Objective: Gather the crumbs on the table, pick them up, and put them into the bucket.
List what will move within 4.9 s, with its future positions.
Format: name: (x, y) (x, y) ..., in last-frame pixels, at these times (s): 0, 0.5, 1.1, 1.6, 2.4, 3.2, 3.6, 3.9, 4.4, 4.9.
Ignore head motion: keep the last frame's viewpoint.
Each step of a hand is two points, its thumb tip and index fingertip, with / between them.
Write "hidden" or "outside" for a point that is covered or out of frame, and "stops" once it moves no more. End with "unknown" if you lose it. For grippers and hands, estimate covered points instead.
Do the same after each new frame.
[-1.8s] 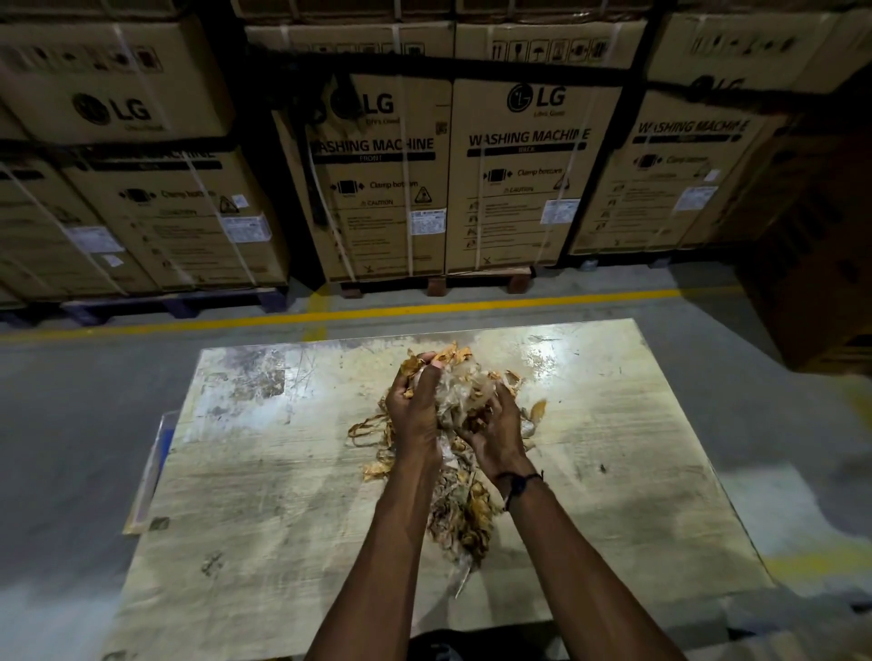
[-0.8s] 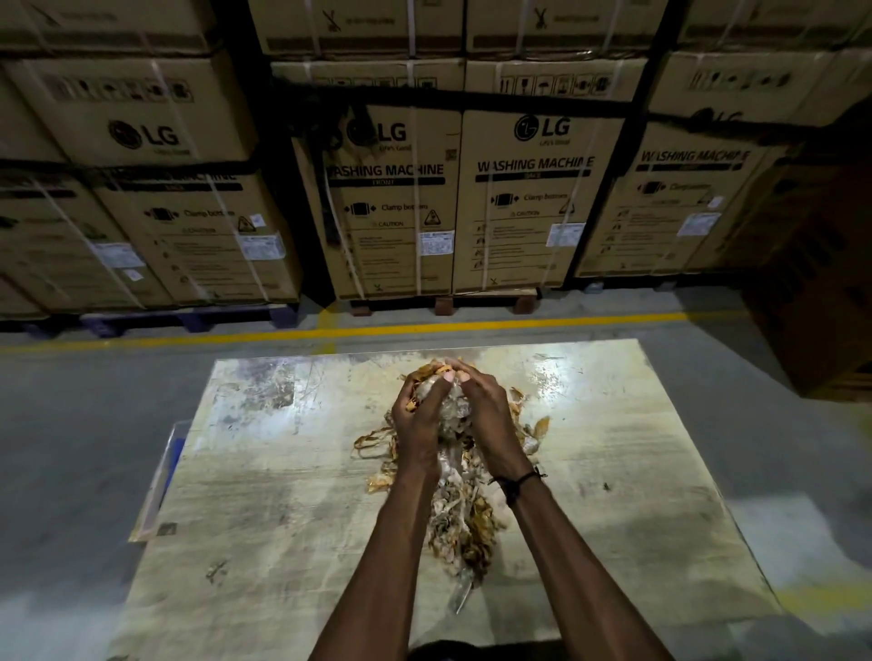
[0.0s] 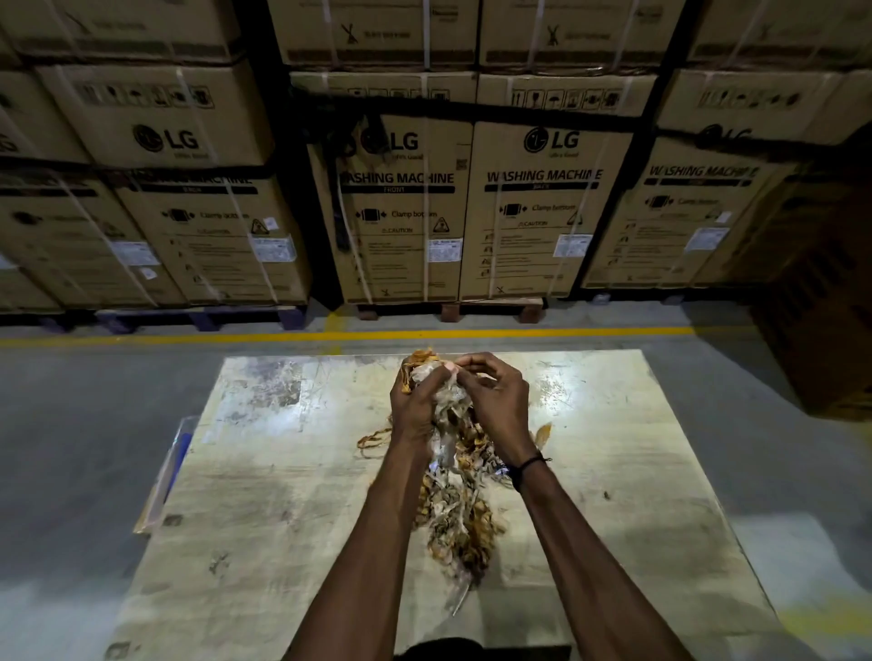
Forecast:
clump of pale fluff and scraps: (440, 388) (441, 370) (438, 364) (440, 368) (472, 367) (447, 399) (302, 538) outside outside outside
left hand: (454, 368)/(440, 362) (442, 356)/(434, 348) (439, 345)/(429, 344) (437, 340)/(437, 342) (466, 348)/(452, 344) (436, 388)/(427, 372) (275, 512)/(299, 489) outside outside outside
right hand: (460, 371)/(457, 367) (509, 396)/(495, 395) (466, 409)/(458, 408) (448, 414)/(440, 408) (506, 362)/(486, 346) (456, 382)/(451, 367) (306, 490)/(302, 475) outside outside outside

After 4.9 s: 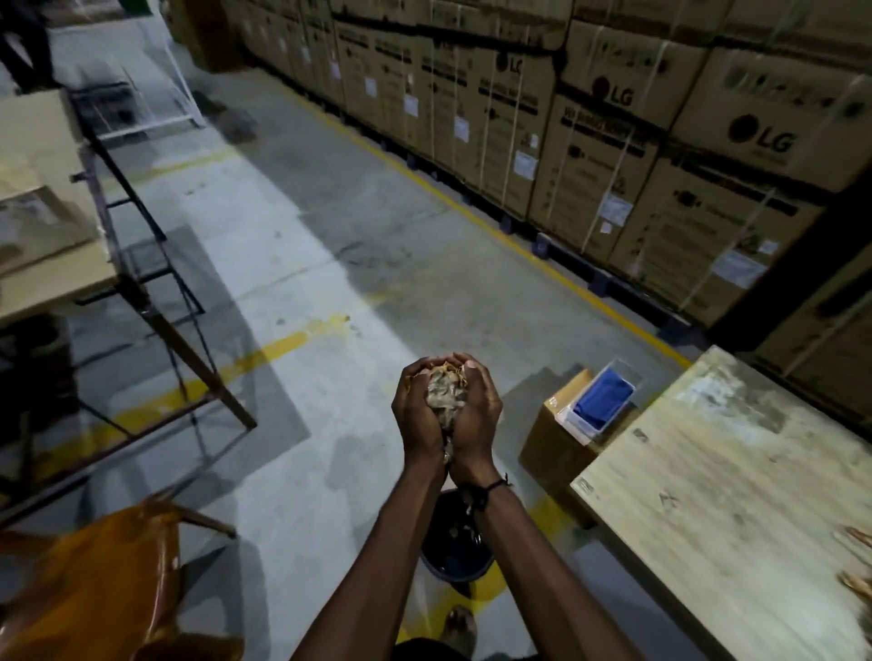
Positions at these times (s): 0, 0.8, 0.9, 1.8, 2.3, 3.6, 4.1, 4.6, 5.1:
clump of pale fluff and scraps: (446, 390) (450, 452) (456, 479) (456, 538) (461, 544) stops
left hand: (432, 380)/(439, 370) (439, 404)/(448, 412) (446, 427)/(452, 434) (446, 500)/(454, 509) (434, 463)/(445, 470) outside outside outside outside
right hand: (466, 370)/(451, 363) (461, 422)/(460, 416) (472, 461)/(470, 461) (479, 525)/(479, 531) (485, 512)/(477, 503) outside outside outside outside

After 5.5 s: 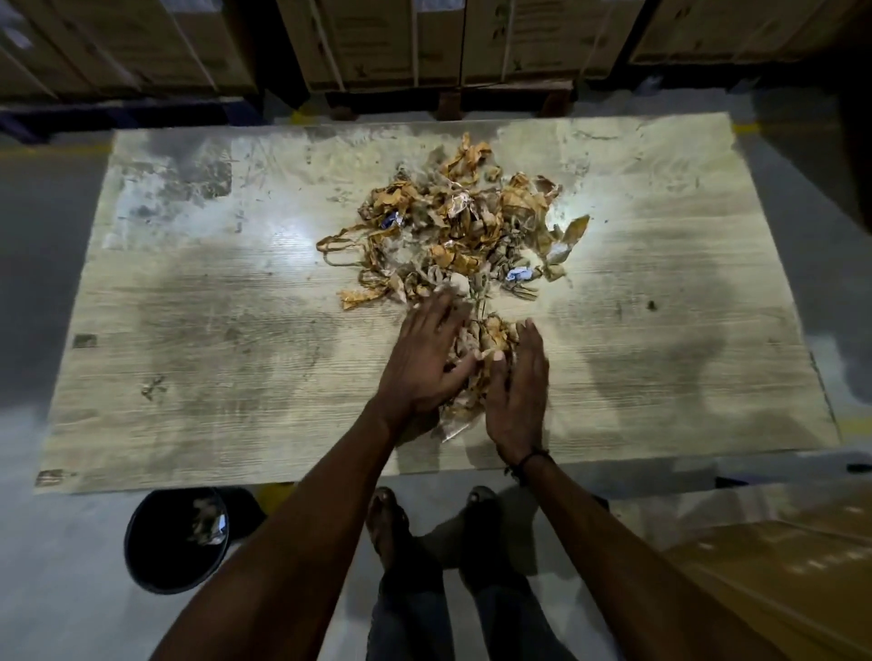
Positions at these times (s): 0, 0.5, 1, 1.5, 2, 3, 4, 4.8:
bunch of dry leaf crumbs: (480, 361) (474, 365) (462, 379) (459, 373) (463, 350) (468, 286) outside hidden
left hand: (474, 349)/(467, 301) (462, 335)/(453, 288) (455, 366)/(449, 327) (465, 382)/(436, 336) (462, 336)/(459, 318) (434, 227)/(410, 258) outside outside
right hand: (503, 354)/(521, 322) (506, 359)/(527, 330) (480, 334)/(477, 309) (482, 337)/(489, 310) (482, 334)/(475, 311) (475, 184)/(441, 199) (2, 108)/outside outside

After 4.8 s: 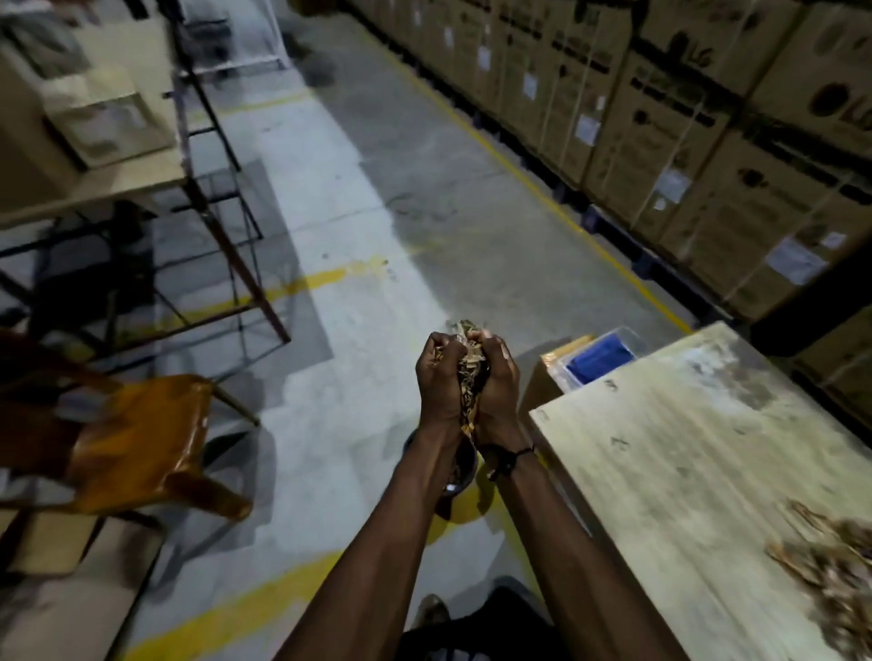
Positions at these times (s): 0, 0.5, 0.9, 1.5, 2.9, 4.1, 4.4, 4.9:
bunch of dry leaf crumbs: (469, 365) (437, 392) (438, 437) (445, 472) (438, 462) stops
left hand: (469, 346)/(457, 356) (425, 356)/(421, 360) (426, 399)/(425, 394) (430, 431)/(441, 441) (471, 412)/(476, 410) outside outside/(817, 634) (781, 653)/(787, 604)
right hand: (477, 336)/(465, 336) (435, 352)/(424, 346) (436, 392)/(433, 392) (454, 439)/(445, 440) (511, 482)/(519, 468) outside outside outside

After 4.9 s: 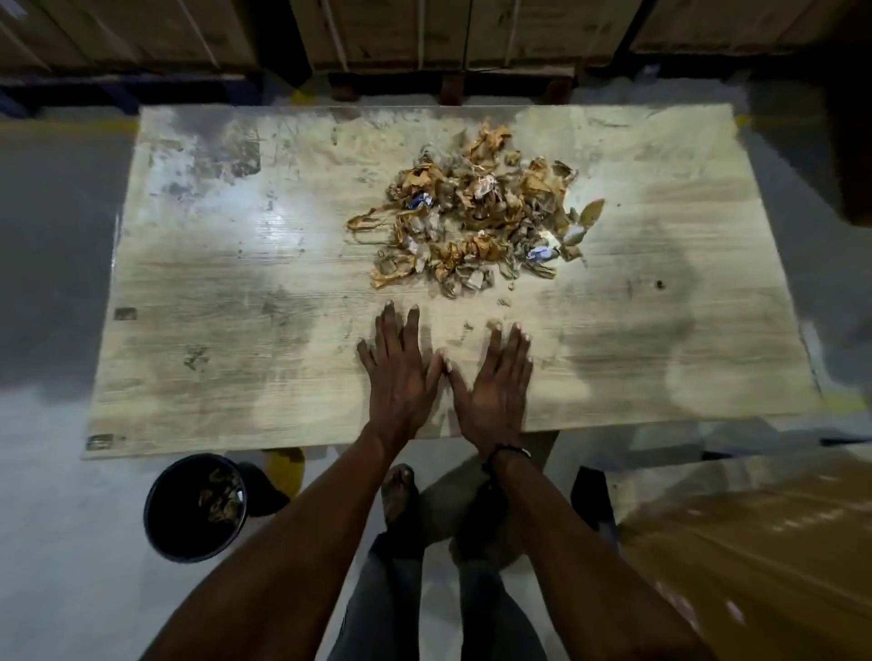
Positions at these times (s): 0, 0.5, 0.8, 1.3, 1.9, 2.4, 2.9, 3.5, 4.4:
bunch of brown scraps with blue foil bits: (456, 255) (459, 253) (462, 252) (465, 262) (461, 273) (467, 278) (461, 276) stops
left hand: (438, 351)/(412, 312) (434, 268)/(395, 227) (457, 269)/(440, 234) (451, 257)/(426, 216) (453, 273)/(444, 252) (456, 275)/(458, 271) (457, 275)/(457, 270) (453, 276)/(455, 281) (451, 271)/(439, 257)
right hand: (455, 362)/(503, 328) (474, 280)/(516, 242) (470, 273)/(495, 237) (497, 250)/(529, 233) (480, 274)/(490, 256) (476, 283)/(488, 261) (478, 277)/(477, 264) (471, 283)/(480, 252) (471, 277)/(471, 262)

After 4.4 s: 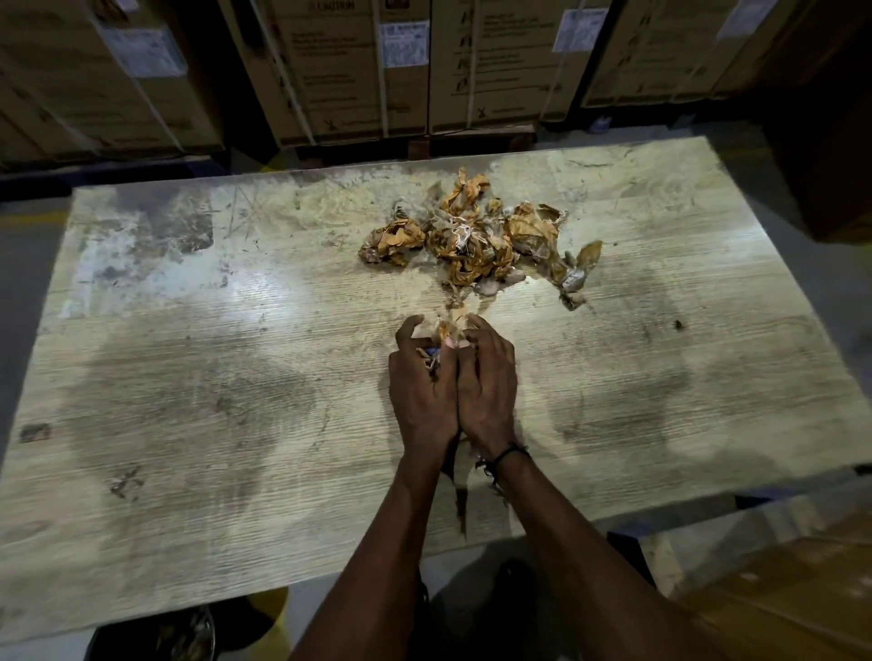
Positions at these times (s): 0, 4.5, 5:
bunch of brown scraps with blue foil bits: (447, 341) outside outside
left hand: (443, 338)/(427, 321) outside outside

